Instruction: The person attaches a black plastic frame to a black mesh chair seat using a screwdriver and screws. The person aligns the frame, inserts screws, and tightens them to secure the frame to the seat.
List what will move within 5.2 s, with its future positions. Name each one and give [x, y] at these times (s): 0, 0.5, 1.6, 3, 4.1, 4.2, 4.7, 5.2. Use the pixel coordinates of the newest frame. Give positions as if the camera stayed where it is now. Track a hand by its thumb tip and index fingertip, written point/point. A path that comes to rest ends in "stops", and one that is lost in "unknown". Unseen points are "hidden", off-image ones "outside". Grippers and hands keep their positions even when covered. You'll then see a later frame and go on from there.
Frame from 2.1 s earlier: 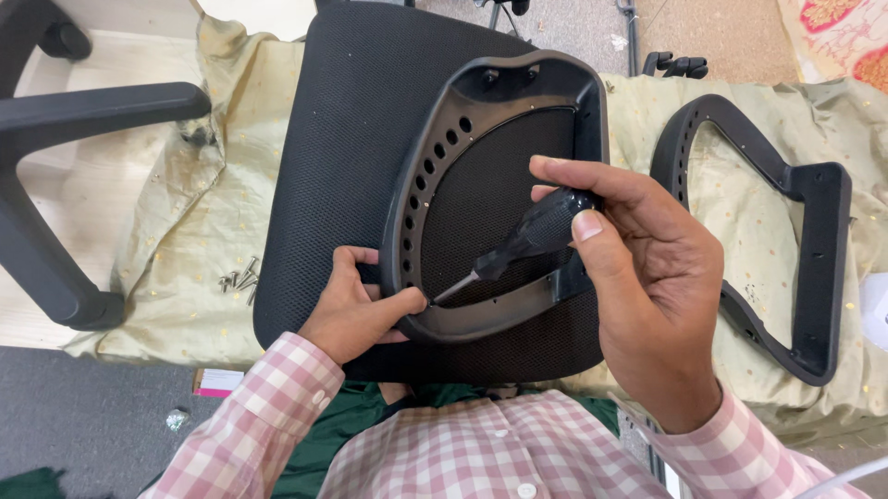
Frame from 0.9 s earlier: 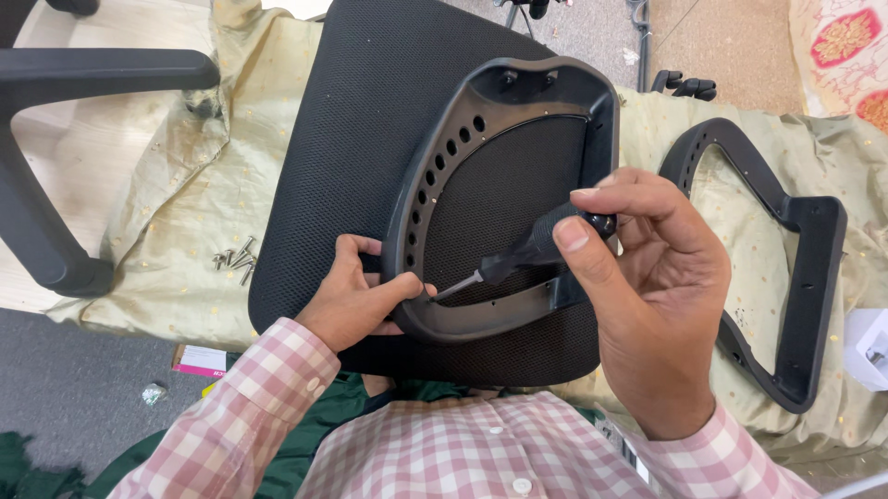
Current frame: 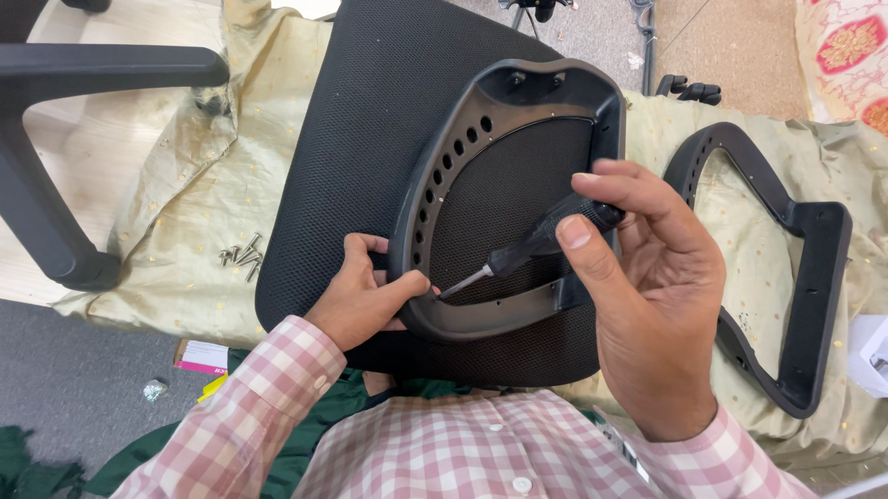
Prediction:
black-handled screwdriver: [533, 245] [547, 234] [560, 227] [577, 224] [472, 268] [471, 268] [471, 272] [485, 272]
small silver screw: [437, 298] [446, 295] [438, 287] [432, 275] hidden hidden hidden hidden
left hand: [423, 276]/[388, 248] [382, 263]/[408, 247] [373, 245]/[430, 260] [375, 228]/[429, 255] [383, 237]/[440, 250] [384, 237]/[439, 249] [380, 239]/[436, 255] [377, 239]/[431, 260]
right hand: [573, 230]/[588, 188] [597, 219]/[618, 162] [622, 210]/[635, 155] [634, 197]/[652, 150] [435, 282]/[440, 276] [436, 281]/[442, 280] [440, 288]/[445, 288] [437, 286]/[441, 295]

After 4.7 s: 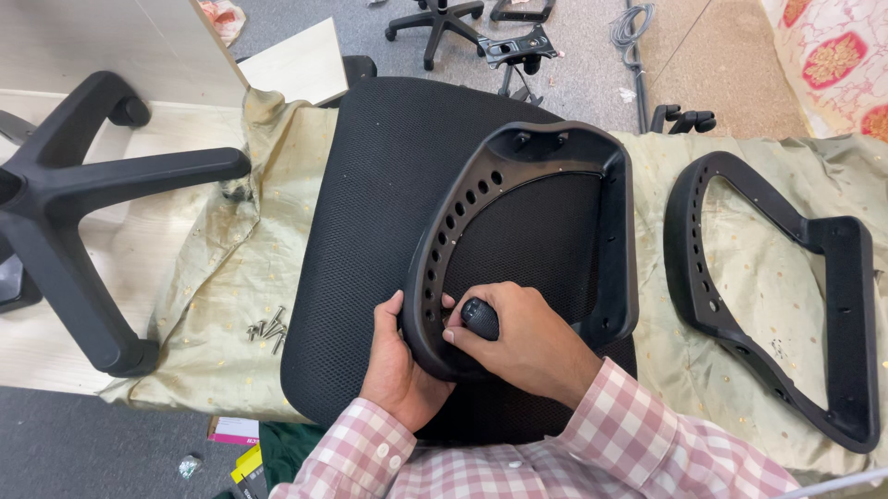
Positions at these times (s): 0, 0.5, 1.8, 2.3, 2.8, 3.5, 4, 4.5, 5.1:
black-handled screwdriver: [480, 317] [494, 317] [485, 315] [479, 321] [477, 325] [473, 318] [542, 225] [504, 224] [499, 226]
left hand: [394, 294]/[447, 304] [391, 294]/[442, 310] [426, 303]/[421, 313] [429, 309]/[419, 318] [431, 310]/[423, 317] [434, 311]/[421, 316] [412, 295]/[407, 301] [404, 286]/[402, 293] [408, 287]/[405, 291]
right hand: [452, 335]/[457, 335] [449, 334]/[455, 342] [446, 335]/[445, 333] [449, 340]/[453, 339] [450, 341]/[452, 338] [454, 336]/[463, 343] [516, 235]/[526, 250] [482, 236]/[495, 249] [480, 244]/[488, 251]

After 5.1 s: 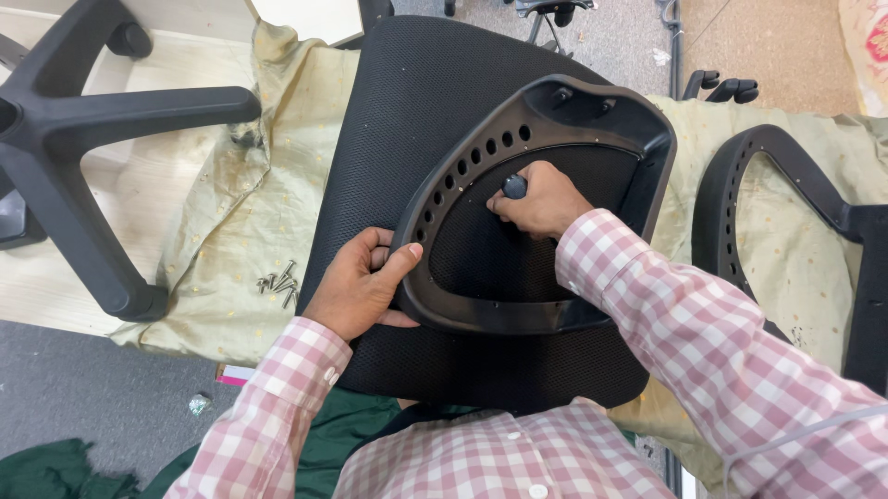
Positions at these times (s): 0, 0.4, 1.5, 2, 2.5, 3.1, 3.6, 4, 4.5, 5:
black-handled screwdriver: [515, 187] [515, 190] [514, 185] [524, 186] [519, 188] [511, 175] [528, 163] [604, 179] [602, 155] [564, 161]
left hand: [416, 246]/[413, 251] [416, 246]/[412, 252] [417, 245]/[413, 252] [417, 247]/[415, 253] [417, 248]/[413, 253] [417, 247]/[414, 254] [417, 245]/[413, 251] [415, 245]/[414, 252] [409, 241]/[414, 236] [436, 211]/[395, 164]
right hand: [494, 206]/[502, 213] [493, 210]/[501, 213] [495, 204]/[499, 203] [501, 207]/[502, 204] [498, 205]/[503, 204] [495, 198]/[507, 207] [508, 188]/[513, 192] [591, 124]/[589, 99] [631, 139]/[646, 113] [587, 148]/[593, 127]

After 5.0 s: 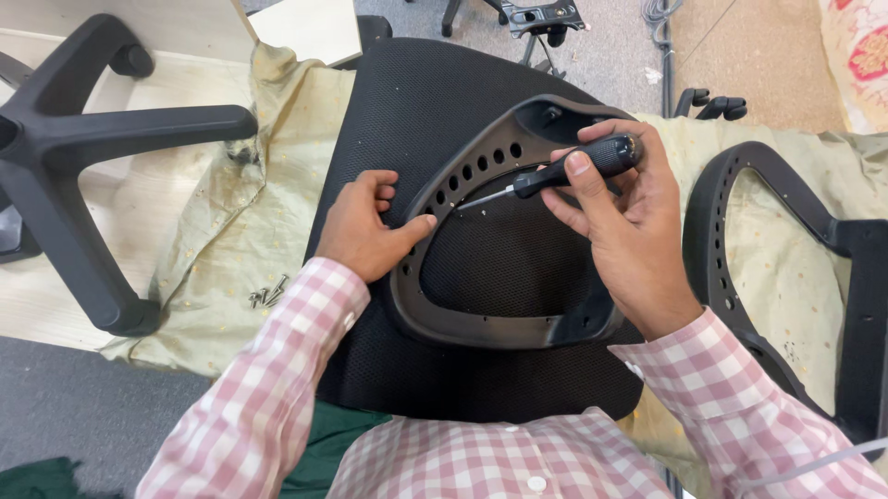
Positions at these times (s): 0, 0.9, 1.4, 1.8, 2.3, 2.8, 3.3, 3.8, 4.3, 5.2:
black-handled screwdriver: [552, 173] [553, 158] [530, 134] [528, 122] [525, 119] [518, 118] [519, 120] [518, 125] [522, 130] [513, 123]
left hand: [430, 221]/[390, 176] [453, 223]/[424, 192] [454, 222]/[426, 190] [453, 224]/[423, 191] [452, 223]/[424, 193] [452, 223]/[424, 193] [452, 224]/[424, 195] [451, 223]/[423, 193] [457, 223]/[424, 200] [459, 222]/[420, 199]
right hand: [574, 161]/[579, 141] [568, 139]/[594, 109] [540, 82]/[581, 92] [550, 80]/[598, 48] [555, 59]/[578, 53] [549, 60]/[553, 42] [549, 64]/[556, 52] [537, 72]/[557, 61] [549, 72]/[574, 67] [530, 67]/[558, 50]

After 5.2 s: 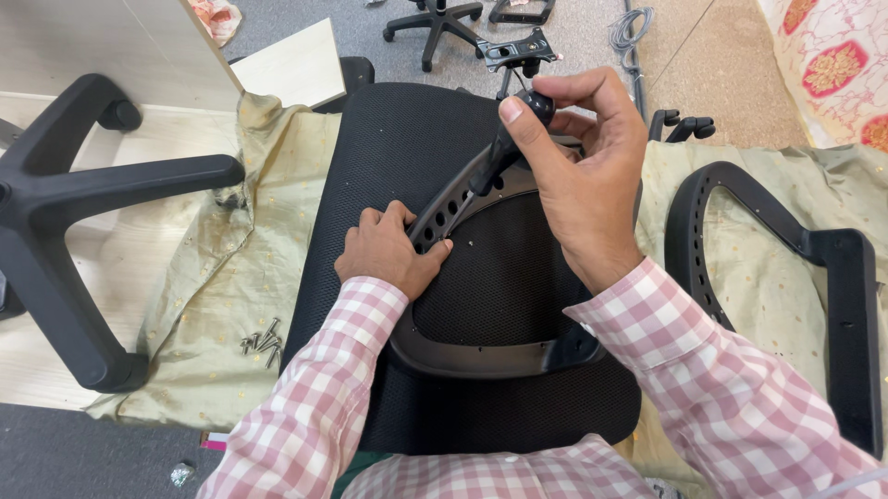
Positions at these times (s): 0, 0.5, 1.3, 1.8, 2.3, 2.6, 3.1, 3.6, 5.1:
right hand: [510, 108]/[534, 92] [509, 109]/[519, 96] [522, 110]/[517, 78] [510, 125]/[532, 98] [498, 128]/[513, 87] [508, 124]/[505, 77] [514, 113]/[518, 81] [503, 115]/[516, 83] [493, 127]/[518, 107]

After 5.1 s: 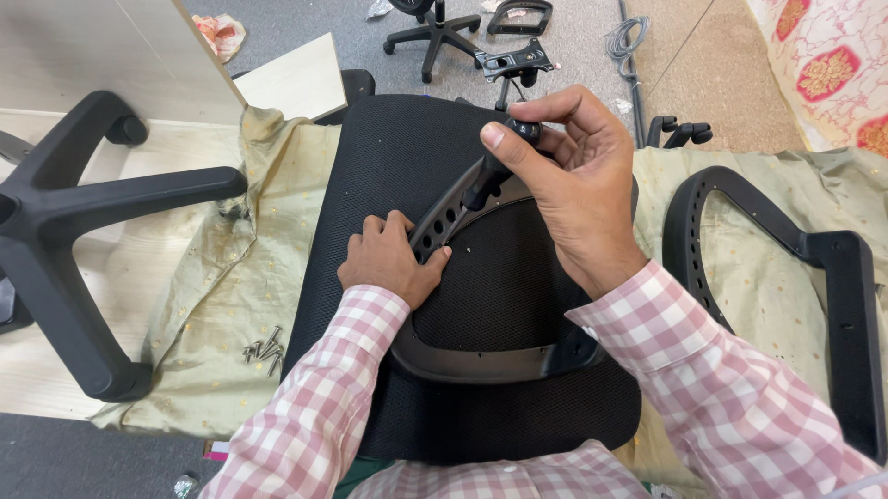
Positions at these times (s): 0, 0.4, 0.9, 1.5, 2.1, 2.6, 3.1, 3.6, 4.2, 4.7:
black-handled screwdriver: [488, 179] [504, 167] [543, 185] [568, 179] [541, 229] [551, 292] [559, 296] [565, 299] [571, 300] [558, 273]
black plastic armrest frame: [457, 207] [458, 203] [468, 198] [473, 193] [471, 191] [469, 194] [472, 192] [471, 189] [477, 192] [470, 199]
small silver screw: hidden hidden [446, 244] [469, 238] [464, 238] [465, 237] [470, 237] [482, 252] [485, 240] [480, 231]
left hand: [448, 256]/[407, 236] [446, 256]/[407, 230] [449, 252]/[412, 224] [466, 238]/[459, 230] [461, 231]/[466, 228] [466, 236]/[466, 239] [468, 237]/[466, 239] [476, 254]/[470, 254] [484, 260]/[480, 226] [448, 265]/[447, 206]
right hand: [489, 135]/[513, 115] [538, 125]/[551, 90] [601, 150]/[618, 132] [640, 149]/[656, 134] [502, 221]/[497, 225] [468, 236]/[474, 239] [479, 235]/[477, 247] [487, 247]/[485, 261] [490, 236]/[492, 249] [486, 228]/[495, 234]

